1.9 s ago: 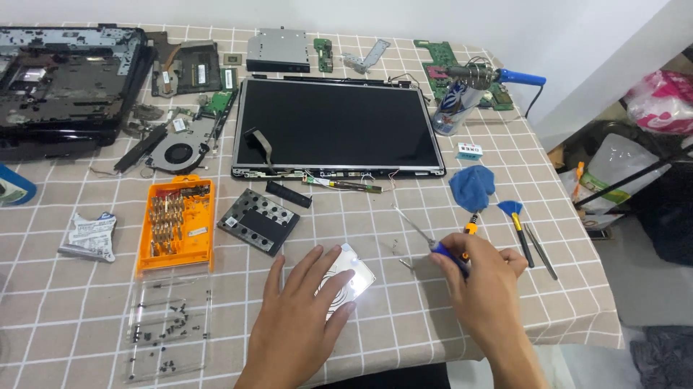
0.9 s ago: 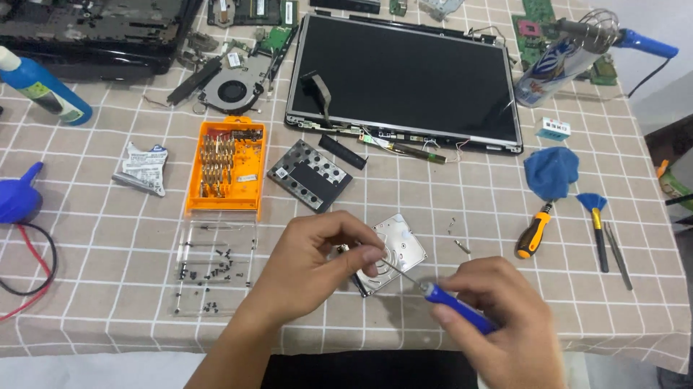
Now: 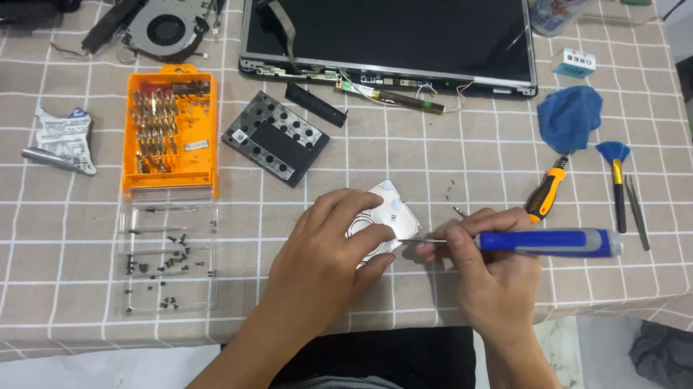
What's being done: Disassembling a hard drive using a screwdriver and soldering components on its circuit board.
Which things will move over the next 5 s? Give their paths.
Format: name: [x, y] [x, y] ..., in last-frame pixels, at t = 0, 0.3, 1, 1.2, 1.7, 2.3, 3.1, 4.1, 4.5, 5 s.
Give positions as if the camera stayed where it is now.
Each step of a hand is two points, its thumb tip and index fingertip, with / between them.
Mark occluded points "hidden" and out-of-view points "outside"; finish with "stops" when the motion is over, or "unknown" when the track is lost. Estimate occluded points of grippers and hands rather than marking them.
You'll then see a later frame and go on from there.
blue-handled screwdriver: [514, 242] [493, 285] [489, 297] [503, 272] [503, 272] [495, 283] [492, 300] [487, 310] [476, 314] [459, 320]
right hand: [451, 229]/[467, 228] [434, 251]/[455, 252] [431, 256]/[451, 259] [439, 249]/[459, 251] [436, 247]/[456, 248] [428, 252]/[449, 253] [431, 256]/[452, 261] [426, 264]/[443, 271] [421, 265]/[433, 272] [409, 271]/[427, 283]

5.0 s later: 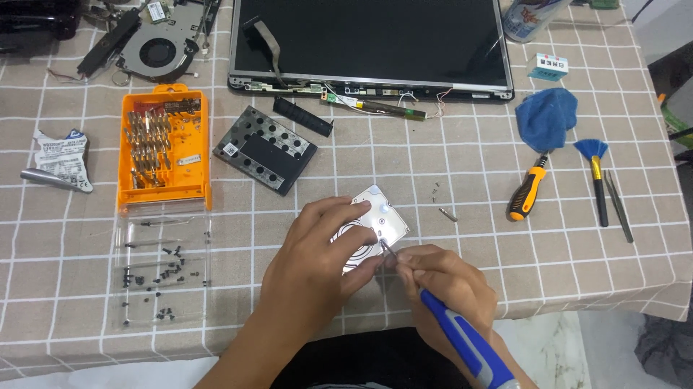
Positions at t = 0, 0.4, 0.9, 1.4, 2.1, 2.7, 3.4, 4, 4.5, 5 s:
blue-handled screwdriver: [444, 317] [439, 321] [439, 323] [438, 324] [427, 325] [433, 328] [431, 329] [435, 327] [448, 319] [454, 306]
left hand: [377, 259]/[368, 244] [377, 259]/[375, 237] [377, 254]/[380, 241] [376, 257]/[378, 243] [378, 258]/[382, 238] [378, 261]/[375, 228] [378, 260]/[378, 232] [380, 262]/[374, 235] stops

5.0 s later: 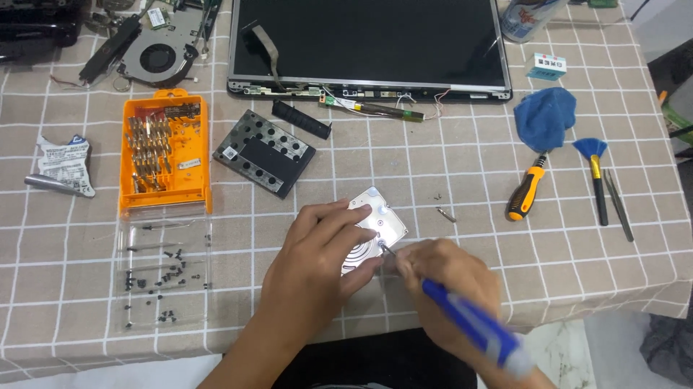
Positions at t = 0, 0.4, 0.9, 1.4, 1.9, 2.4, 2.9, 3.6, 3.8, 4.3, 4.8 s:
blue-handled screwdriver: [452, 306] [474, 254] [517, 176] [477, 171] [469, 171] stops
drink can with wire coil stand: [528, 16] [528, 16] [528, 16] [528, 16] [528, 16] [528, 16] [528, 16] outside outside outside [536, 5]
left hand: [378, 265]/[370, 236] [377, 262]/[371, 238] [376, 260]/[375, 242] [385, 270]/[362, 199] [379, 271]/[362, 205] [368, 265]/[352, 199] [373, 255]/[361, 201] [380, 257]/[369, 206] [378, 269]/[363, 203] [365, 266]/[360, 202] [372, 255]/[361, 229]
right hand: [396, 264]/[410, 279] [410, 249]/[419, 252] [482, 191]/[480, 188] [468, 185]/[482, 165] [467, 185]/[483, 175] outside outside outside outside outside outside

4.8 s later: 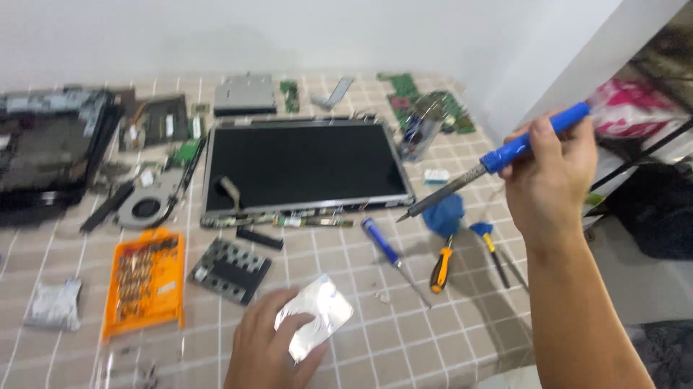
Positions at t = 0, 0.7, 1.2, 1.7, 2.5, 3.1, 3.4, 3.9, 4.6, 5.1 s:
silver hard drive: [312, 317] [314, 314] [314, 313] [314, 313] [311, 315] [315, 314] [316, 315] [307, 287] [307, 282] [310, 282]
blue-handled soldering iron: [487, 163] [396, 295] [383, 296] [386, 293] [371, 295] [367, 291] [383, 290] [409, 289] [401, 318] [407, 323]
left hand: [324, 345]/[310, 322] [314, 345]/[323, 334] [313, 346]/[323, 336] [314, 348]/[323, 335] [312, 344]/[313, 333] [317, 350]/[305, 312] [323, 348]/[301, 305] [320, 314]/[286, 266] [311, 308]/[297, 280] [313, 309]/[300, 281]
right hand: [539, 118]/[547, 125] [434, 262]/[453, 259] [417, 262]/[435, 258] [421, 258]/[438, 257] [408, 272]/[423, 250] [397, 272]/[403, 247] [412, 262]/[426, 245] [446, 286]/[465, 274] [427, 319]/[442, 325] [433, 325]/[450, 329]

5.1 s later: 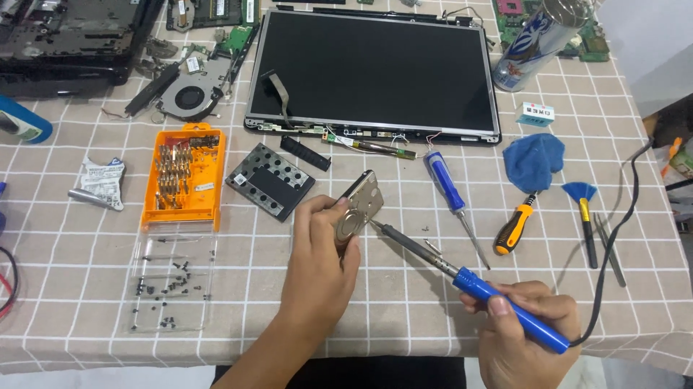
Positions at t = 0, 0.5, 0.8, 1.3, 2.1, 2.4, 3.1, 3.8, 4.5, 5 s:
right hand: [494, 289]/[516, 298] [491, 290]/[512, 298] [488, 294]/[510, 304] [486, 294]/[508, 303] [487, 296]/[510, 311] [486, 297]/[508, 309] [488, 298]/[511, 314] [489, 296]/[510, 307] stops

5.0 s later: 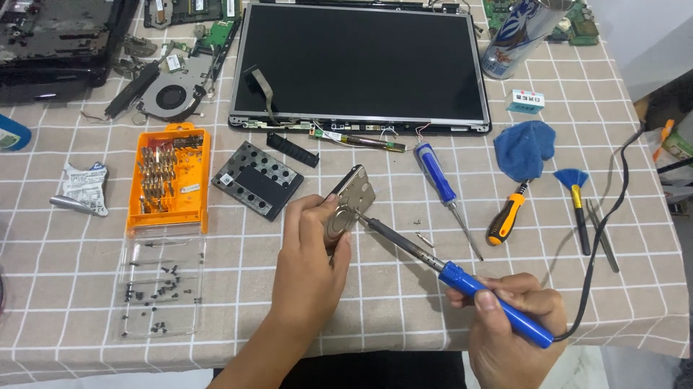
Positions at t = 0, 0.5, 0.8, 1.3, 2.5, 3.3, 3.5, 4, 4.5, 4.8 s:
silver hard drive: [348, 206] [348, 206] [339, 207] [329, 209] [360, 232] [364, 232] stops
blue-handled soldering iron: [449, 273] [450, 275] [472, 279] [506, 272] outside outside outside outside outside outside
left hand: [345, 236]/[335, 203] [345, 236]/[336, 204] [343, 232]/[320, 197] [345, 241]/[305, 192] [370, 257]/[352, 204] [383, 259]/[351, 200] [385, 261]/[353, 200] [385, 262]/[354, 202] [393, 257]/[360, 199] [383, 246]/[362, 200]
right hand: [480, 290]/[501, 300] [482, 289]/[502, 302] [509, 295]/[528, 303] [540, 284]/[549, 299] outside outside outside outside outside outside

